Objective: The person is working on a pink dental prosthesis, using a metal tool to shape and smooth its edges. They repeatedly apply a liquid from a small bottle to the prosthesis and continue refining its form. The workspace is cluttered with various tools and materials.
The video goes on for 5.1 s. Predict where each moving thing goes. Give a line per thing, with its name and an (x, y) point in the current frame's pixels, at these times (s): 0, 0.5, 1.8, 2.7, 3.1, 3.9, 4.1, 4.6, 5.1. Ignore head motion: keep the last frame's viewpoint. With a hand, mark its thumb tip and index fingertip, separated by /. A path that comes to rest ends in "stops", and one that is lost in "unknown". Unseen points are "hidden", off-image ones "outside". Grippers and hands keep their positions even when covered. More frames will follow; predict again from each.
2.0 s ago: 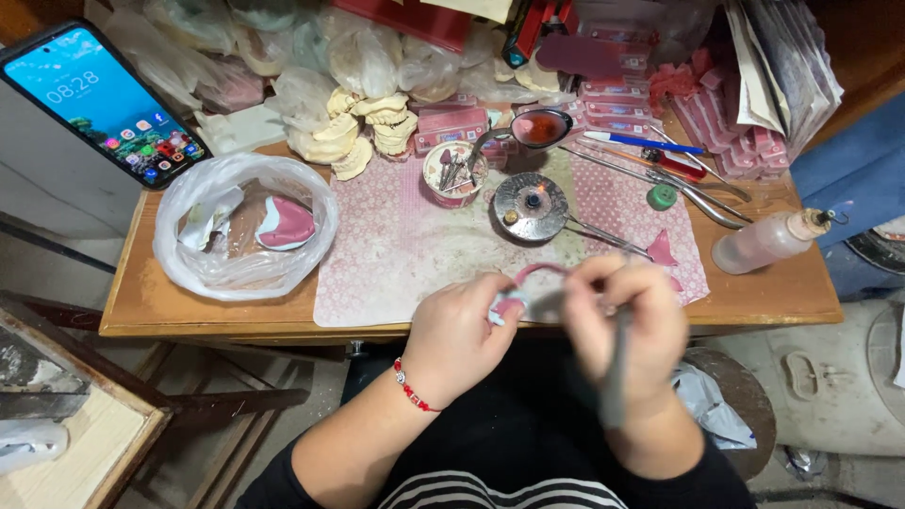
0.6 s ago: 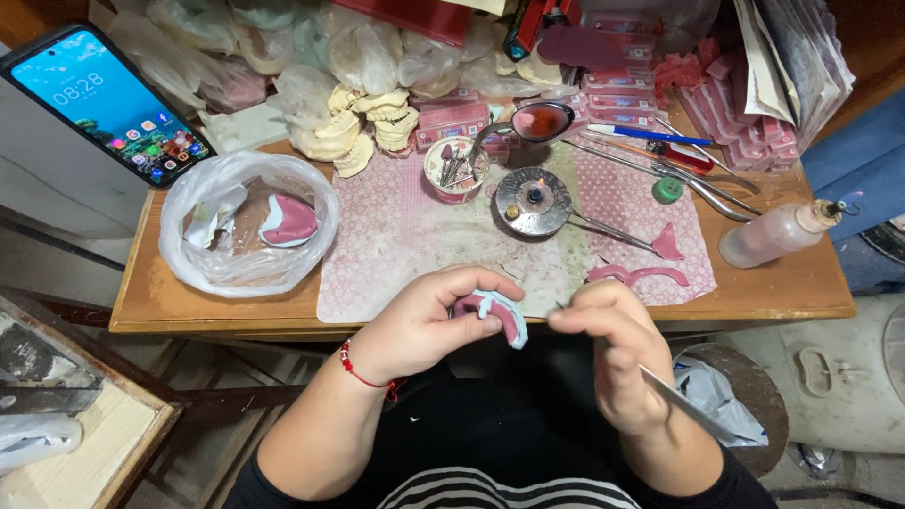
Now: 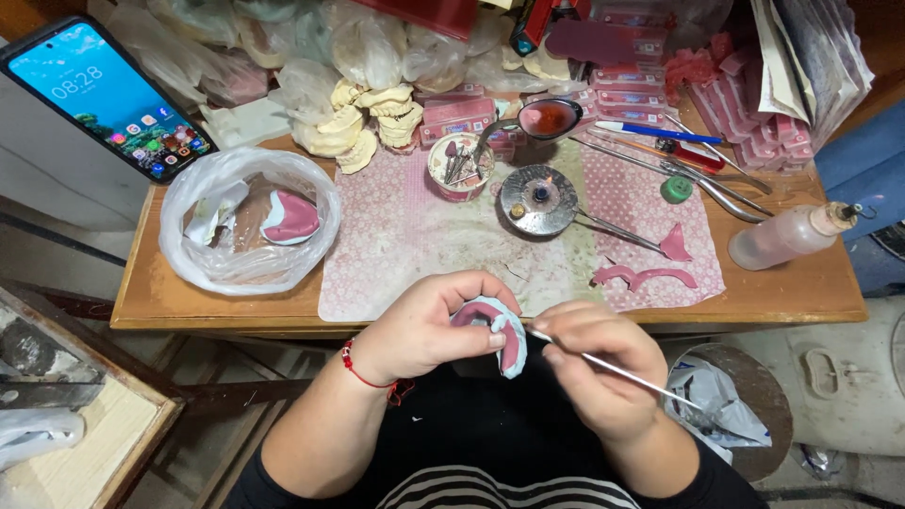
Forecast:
pink and light-blue U-shaped dental prosthesis: (498, 327) (497, 331) (511, 326) (518, 300) (518, 286) (500, 296) (490, 295) (495, 305) (489, 308)
flat metal scalpel: (617, 369) (620, 386) (648, 395) (768, 312) (617, 370) (818, 291) (813, 287) (643, 365) (609, 363)
translucent plastic bottle with nozzle: (786, 236) (786, 236) (786, 236) (754, 261) (574, 331) (804, 251) (800, 245) stops
left hand: (506, 339)/(515, 319) (506, 345)/(515, 323) (520, 342)/(522, 318) (517, 313)/(515, 283) (525, 309)/(495, 287) (502, 294)/(502, 266) (498, 281)/(497, 243) (508, 303)/(504, 264) (503, 304)/(499, 265)
right hand: (549, 353)/(564, 346) (540, 365)/(560, 361) (587, 357)/(612, 359) (718, 280)/(781, 287) (559, 363)/(610, 349) (770, 258)/(835, 276) (761, 255)/(831, 272) (602, 354)/(600, 333) (553, 364)/(573, 352)

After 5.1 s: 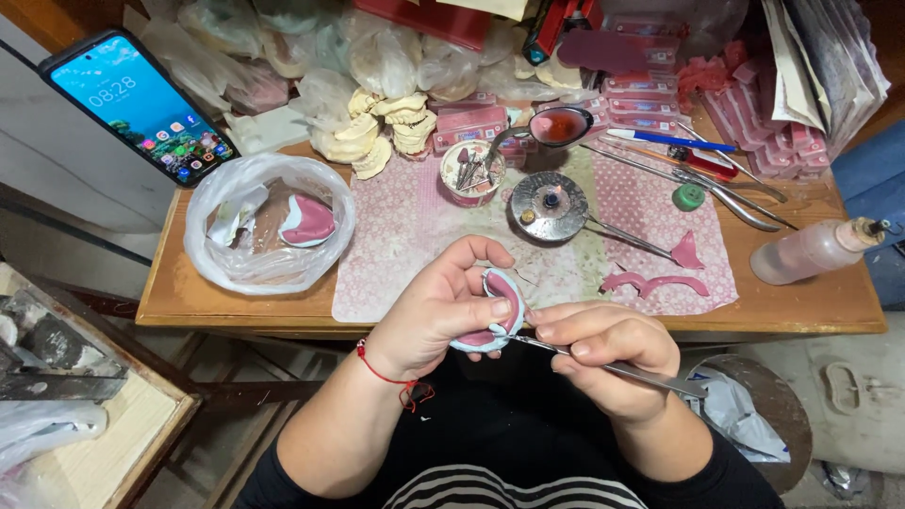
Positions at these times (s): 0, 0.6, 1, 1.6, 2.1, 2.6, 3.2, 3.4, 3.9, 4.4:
pink and light-blue U-shaped dental prosthesis: (496, 310) (500, 315) (502, 317) (503, 311) (525, 329) (536, 312) (542, 295) (527, 289) (519, 272) (529, 273)
flat metal scalpel: (615, 366) (620, 369) (623, 364) (631, 357) (595, 325) (620, 334) (685, 363) (880, 332) (746, 334) (613, 354)
translucent plastic bottle with nozzle: (809, 250) (809, 250) (809, 250) (809, 250) (809, 250) (809, 250) (809, 250) (809, 250) (717, 287) (568, 317)
left hand: (510, 306)/(507, 268) (518, 314)/(509, 273) (521, 319)/(508, 270) (522, 314)/(504, 267) (533, 292)/(541, 284) (524, 330)/(524, 292) (554, 327)/(538, 236) (544, 332)/(513, 243) (519, 293)/(507, 225) (516, 278)/(521, 234)
right hand: (559, 366)/(579, 354) (554, 364)/(581, 363) (553, 360)/(577, 363) (563, 358)/(577, 358) (542, 325)/(575, 303) (557, 316)/(609, 311) (635, 316)/(663, 324) (861, 290)/outside (687, 308)/(750, 307) (556, 348)/(610, 346)

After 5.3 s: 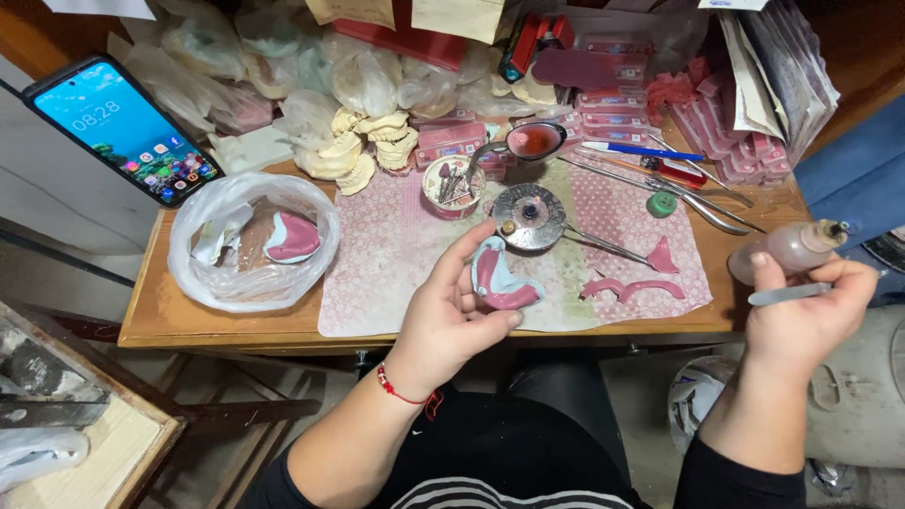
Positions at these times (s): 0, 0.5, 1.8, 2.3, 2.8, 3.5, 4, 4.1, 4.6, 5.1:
pink and light-blue U-shaped dental prosthesis: (502, 281) (513, 299) (501, 300) (506, 309) (506, 315) (507, 313) (412, 269) (384, 269) (343, 284) (462, 278)
flat metal scalpel: (803, 291) (678, 393) (626, 351) (602, 371) (603, 369) (611, 377) (592, 329) (564, 377) (451, 375) (654, 318)
left hand: (518, 320)/(491, 227) (521, 326)/(517, 251) (506, 323)/(515, 258) (511, 335)/(526, 270) (503, 338)/(526, 282) (509, 334)/(523, 276) (435, 280)/(406, 234) (417, 288)/(372, 226) (373, 325)/(320, 243) (461, 309)/(450, 241)
right hand: (761, 255)/(815, 277) (625, 362)/(676, 370) (564, 334)/(562, 322) (535, 348)/(553, 348) (540, 350)/(564, 356) (553, 351)/(575, 367) (582, 362)/(561, 336) (535, 358)/(538, 342) (415, 393)/(437, 358) (618, 287)/(648, 306)

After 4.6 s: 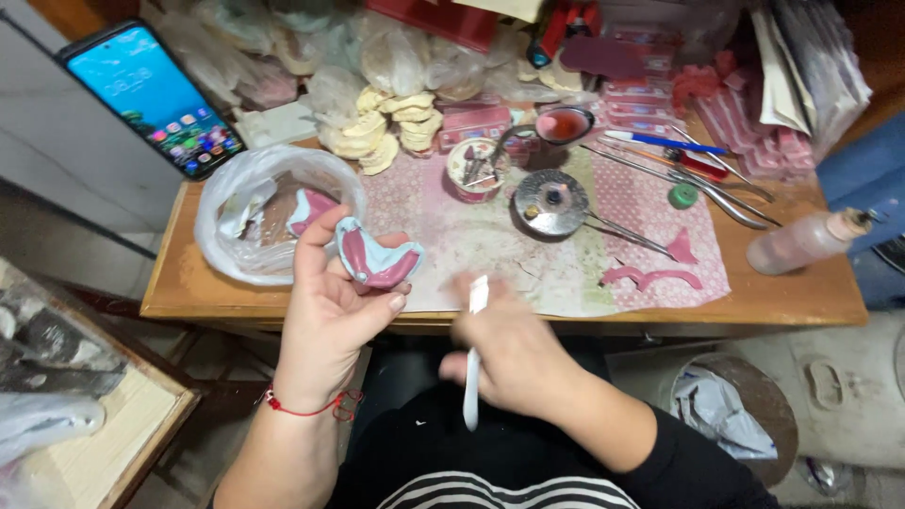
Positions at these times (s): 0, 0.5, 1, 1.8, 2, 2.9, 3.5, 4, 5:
pink and light-blue U-shaped dental prosthesis: (373, 259) (484, 261) (482, 269) (496, 269) stops
flat metal scalpel: (474, 353) (674, 305) (688, 300) (661, 360) (669, 361) (655, 393) (701, 434) (755, 446) (754, 348)
curved pink wax strip: (624, 274) (630, 272) (619, 273) (586, 325) (600, 320) (610, 355) (634, 389) hidden hidden
triangular pink wax scrap: (682, 247) (682, 247) (682, 247) (682, 247) (682, 247) (682, 247) (682, 247) (682, 247) (703, 290)
left hand: (402, 301)/(350, 218) (483, 291)/(474, 223) (485, 303)/(459, 241) (575, 339)/(587, 324) (588, 343)/(587, 328) (593, 355)/(593, 362) (621, 386)/(625, 389) (630, 431)/(637, 437) (629, 315)/(632, 310)
right hand: (439, 370)/(460, 337) (639, 275)/(669, 294) (625, 280)/(671, 288) (604, 335)/(648, 342) (612, 330)/(654, 342) (607, 364)/(648, 382) (638, 414)/(629, 392) (733, 420)/(744, 432) (707, 321)/(731, 340)

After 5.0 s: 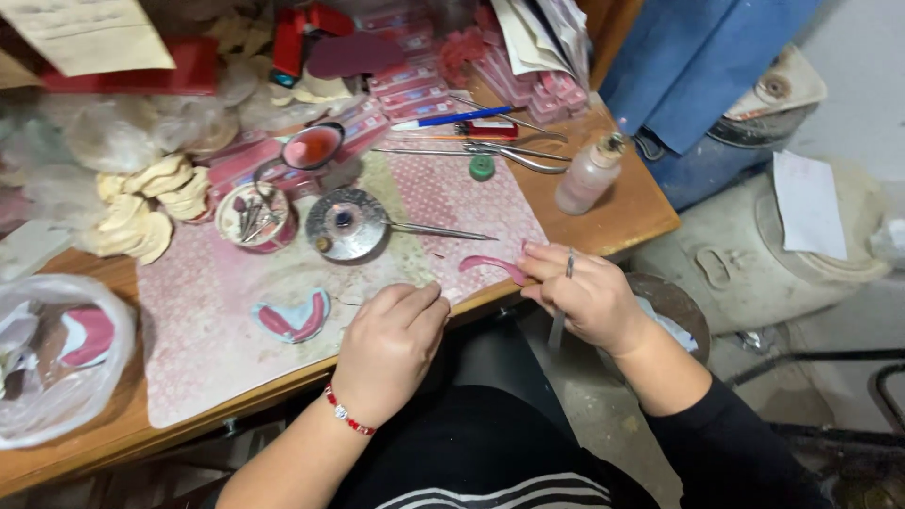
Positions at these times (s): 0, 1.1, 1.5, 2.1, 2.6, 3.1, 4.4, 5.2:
flat metal scalpel: (563, 300) (728, 350) (774, 365) (557, 423) (364, 313) (346, 242) (264, 356) (283, 360)
curved pink wax strip: hidden hidden hidden (504, 385) (416, 292) (342, 213) hidden hidden
arched pink wax strip: (492, 263) (513, 285) hidden hidden hidden hidden hidden hidden
left hand: (442, 313)/(445, 306) (440, 294)/(452, 287) (685, 316)/(690, 318) (507, 382)/(488, 382) (272, 358)/(280, 345) (290, 356)/(271, 307) (289, 348)/(284, 339) (296, 352)/(284, 312)
right hand: (516, 290)/(543, 300) (538, 301)/(548, 310) (733, 340)/(759, 349) (509, 404)/(551, 407) (358, 297)/(392, 300) (361, 208)/(387, 216) (289, 340)/(321, 351) (297, 340)/(324, 349)

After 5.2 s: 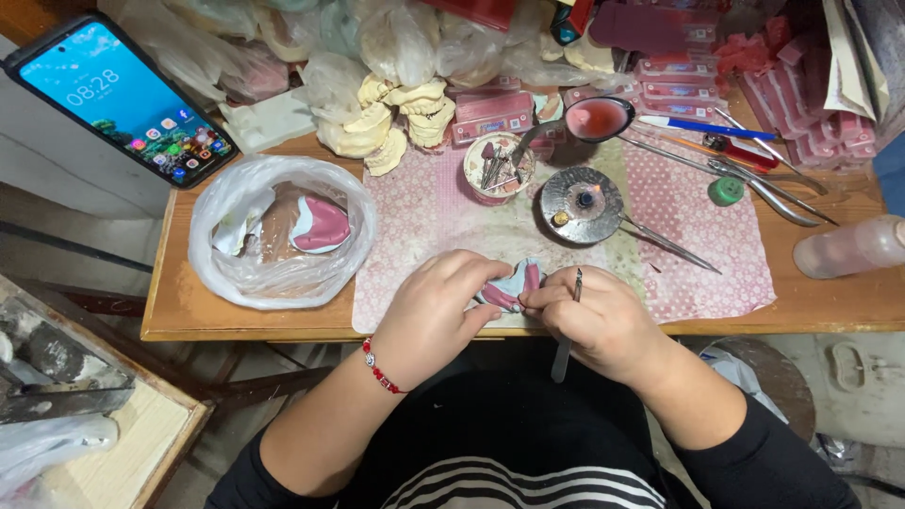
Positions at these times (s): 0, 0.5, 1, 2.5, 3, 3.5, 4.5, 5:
pink and light-blue U-shaped dental prosthesis: (512, 288) (510, 293) (518, 281) (553, 243) (555, 248) (549, 255) (565, 283) (563, 279)
flat metal scalpel: (568, 332) (575, 329) (776, 270) (731, 233) stops
translucent plastic bottle with nozzle: (851, 247) (851, 247) (851, 247) (596, 305) (588, 318) (821, 260) (893, 263) (893, 263)
left hand: (497, 311)/(506, 271) (495, 314)/(498, 282) (506, 307)/(502, 274) (535, 274)/(530, 246) (527, 275)/(531, 251) (536, 288)/(528, 251) (547, 304)/(547, 278) (546, 304)/(544, 270)
right hand: (529, 306)/(548, 324) (530, 311)/(558, 332) (750, 266)/(755, 253) (576, 328)/(599, 264) (572, 340)/(584, 275) (782, 271)/(856, 232) (565, 313)/(565, 297) (567, 312)/(564, 289)

